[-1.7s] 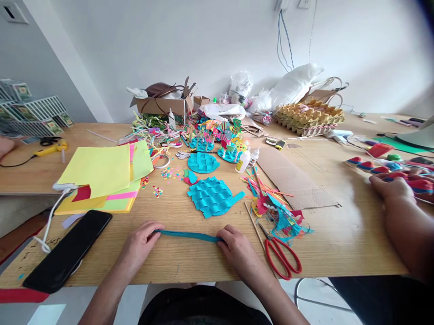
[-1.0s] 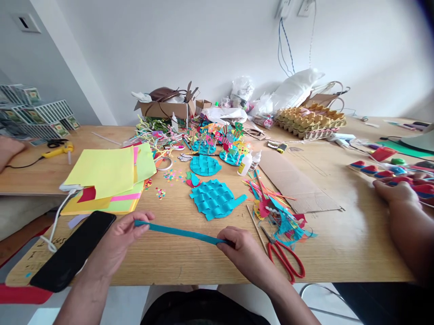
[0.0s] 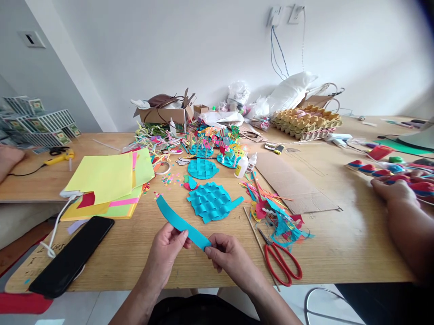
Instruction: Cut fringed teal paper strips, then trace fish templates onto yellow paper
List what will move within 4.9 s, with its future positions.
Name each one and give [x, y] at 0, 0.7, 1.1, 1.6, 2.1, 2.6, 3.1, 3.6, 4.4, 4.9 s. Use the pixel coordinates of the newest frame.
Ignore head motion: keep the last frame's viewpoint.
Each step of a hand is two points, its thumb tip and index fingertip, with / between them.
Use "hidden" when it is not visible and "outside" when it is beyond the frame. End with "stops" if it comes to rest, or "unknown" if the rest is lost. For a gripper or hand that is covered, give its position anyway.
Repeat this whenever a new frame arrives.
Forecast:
stack of teal paper strips: [180, 224] [177, 218] [166, 214] [172, 223] [177, 226] [174, 225] [177, 223] [163, 220] [155, 219] [163, 220]
red-handled scissors: [275, 254] [274, 253] [300, 265] [219, 242] [216, 233] [211, 233] [202, 235] [201, 235] [211, 263] [208, 267]
left hand: [192, 231]/[189, 232] [185, 223]/[183, 219] [182, 223]/[179, 221] [187, 232]/[186, 228] [185, 239]/[183, 233] [181, 235]/[179, 232] [188, 230]/[188, 230] [178, 228]/[179, 230] [172, 227]/[170, 217] [177, 228]/[177, 215]
right hand: [205, 250]/[209, 255] [280, 260]/[280, 264] [294, 273]/[288, 258] [203, 243]/[211, 246] [203, 242]/[208, 245] [200, 241]/[206, 243] [191, 235]/[196, 241] [190, 237]/[192, 245] [202, 252]/[213, 266] [198, 255]/[213, 272]

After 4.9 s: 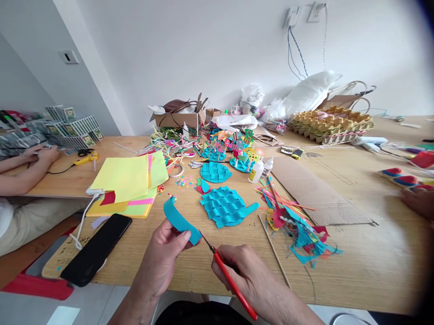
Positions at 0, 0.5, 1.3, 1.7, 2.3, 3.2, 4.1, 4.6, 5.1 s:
red-handled scissors: [227, 274] [224, 273] [222, 271] [221, 271] [220, 273] [218, 271] [217, 272] [220, 271] [227, 252]
left hand: [194, 231]/[193, 218] [193, 232]/[193, 219] [194, 232]/[194, 220] [193, 234]/[193, 223] [196, 238]/[200, 223] [196, 240]/[196, 230] [200, 243]/[200, 235] [195, 243]/[194, 237] [202, 241]/[201, 232]
right hand: [214, 260]/[230, 280] [212, 260]/[227, 280] [211, 259]/[227, 278] [212, 261]/[227, 277] [209, 262]/[223, 278] [210, 262]/[221, 277] [208, 262]/[221, 279] [213, 264]/[223, 278] [207, 251]/[213, 254]

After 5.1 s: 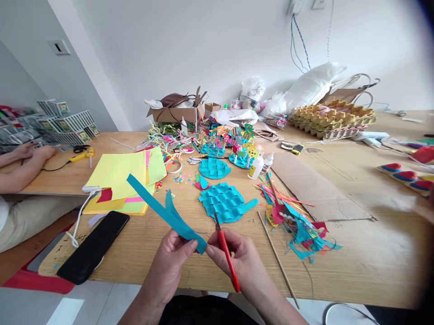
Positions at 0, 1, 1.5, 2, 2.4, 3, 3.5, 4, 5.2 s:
red-handled scissors: [225, 250] [225, 260] [228, 279] [224, 274] [222, 272] [222, 272] [221, 272] [219, 273] [232, 250]
left hand: [200, 239]/[199, 230] [181, 226]/[182, 219] [185, 227]/[182, 223] [190, 230]/[188, 230] [191, 231]/[190, 230] [190, 230]/[189, 230] [192, 233]/[190, 232] [191, 232]/[190, 231] [179, 226]/[178, 224]
right hand: [206, 249]/[212, 252] [211, 251]/[222, 265] [216, 272]/[226, 297] [208, 262]/[209, 286] [207, 260]/[206, 283] [208, 259]/[205, 282] [208, 259]/[205, 283] [206, 258]/[207, 283] [229, 244]/[235, 260]

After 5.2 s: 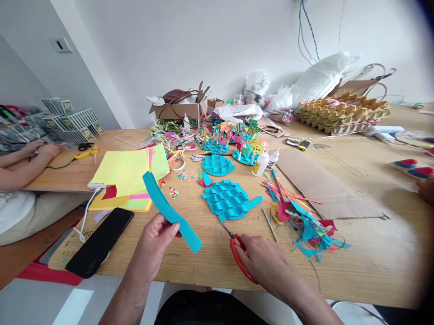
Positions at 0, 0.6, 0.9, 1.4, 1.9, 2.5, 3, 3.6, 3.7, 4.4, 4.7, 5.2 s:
stack of teal paper strips: [171, 214] [188, 224] [186, 224] [182, 225] [178, 224] [167, 223] [167, 224] [167, 224] [168, 224] [166, 225] [166, 225] [181, 226]
red-handled scissors: [237, 248] [224, 244] [223, 245] [231, 254] [236, 256] [225, 264] [224, 262] [222, 261] [222, 261] [221, 261] [234, 256] [226, 276]
left hand: [183, 224]/[182, 221] [199, 231]/[199, 226] [194, 229]/[195, 222] [187, 227]/[185, 223] [187, 228]/[182, 222] [185, 230]/[182, 224] [185, 231]/[182, 225] [183, 231]/[180, 224] [183, 232]/[180, 225] [181, 233]/[177, 226] [181, 231]/[178, 224] [187, 229]/[186, 221]
right hand: [234, 241]/[240, 258] [205, 248]/[214, 250] [209, 250]/[217, 254] [220, 243]/[232, 262] [228, 246]/[237, 261] [220, 263]/[222, 258] [221, 260]/[224, 258] [219, 261]/[227, 263] [219, 260]/[227, 263] [217, 258]/[226, 264] [226, 249]/[234, 255] [212, 264]/[225, 282]

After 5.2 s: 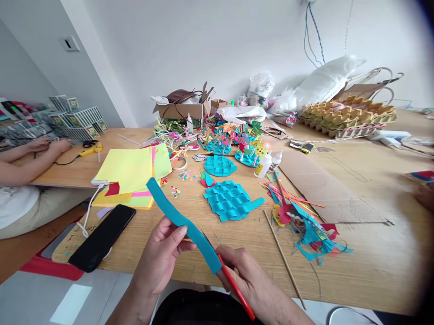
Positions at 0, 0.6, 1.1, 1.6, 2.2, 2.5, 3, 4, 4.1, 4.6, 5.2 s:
stack of teal paper strips: [184, 223] [188, 225] [194, 230] [194, 228] [198, 231] [198, 232] [202, 236] [185, 222] [184, 221] [180, 222] [184, 227]
red-handled scissors: [227, 274] [226, 276] [226, 275] [225, 273] [227, 274] [224, 270] [225, 269] [226, 249] [225, 248] [221, 249] [229, 275]
left hand: [190, 227]/[189, 219] [195, 229]/[194, 226] [197, 230]/[198, 227] [196, 229]/[197, 227] [201, 231]/[201, 233] [200, 231]/[201, 231] [203, 235]/[204, 231] [194, 227]/[191, 226] [193, 228]/[190, 226] [194, 232]/[189, 231] [196, 232]/[191, 228]
right hand: [214, 262]/[226, 280] [212, 259]/[222, 287] [211, 257]/[223, 281] [211, 257]/[215, 277] [213, 256]/[211, 274] [212, 259]/[220, 278] [213, 255]/[220, 276] [205, 249]/[217, 253] [207, 248]/[216, 252] [208, 245]/[217, 252] [211, 265]/[226, 279]

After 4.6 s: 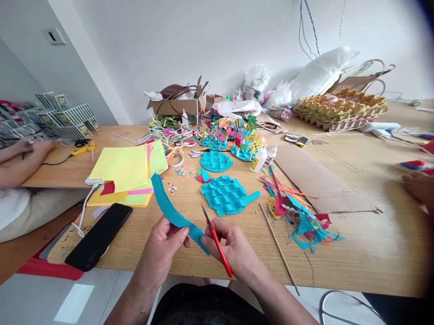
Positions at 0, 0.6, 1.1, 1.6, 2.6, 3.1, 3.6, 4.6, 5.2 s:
stack of teal paper strips: [176, 218] [180, 222] [189, 227] [189, 226] [179, 217] [175, 217] [167, 221] [153, 232] [152, 233]
red-handled scissors: [217, 243] [225, 267] [224, 265] [221, 262] [224, 246] [223, 247] [211, 238] [200, 212] [198, 215]
left hand: [190, 227]/[186, 226] [192, 227]/[187, 223] [196, 230]/[193, 229] [195, 231]/[192, 229] [183, 217]/[180, 215] [180, 219]/[178, 221] [163, 220]/[159, 223] [132, 243]/[133, 238] [129, 245]/[138, 236]
right hand: [205, 239]/[214, 245] [208, 258]/[223, 272] [209, 256]/[223, 269] [207, 249]/[223, 263] [209, 244]/[217, 248] [212, 241]/[221, 248] [211, 233]/[212, 240] [198, 209]/[202, 214] [193, 218]/[199, 223]

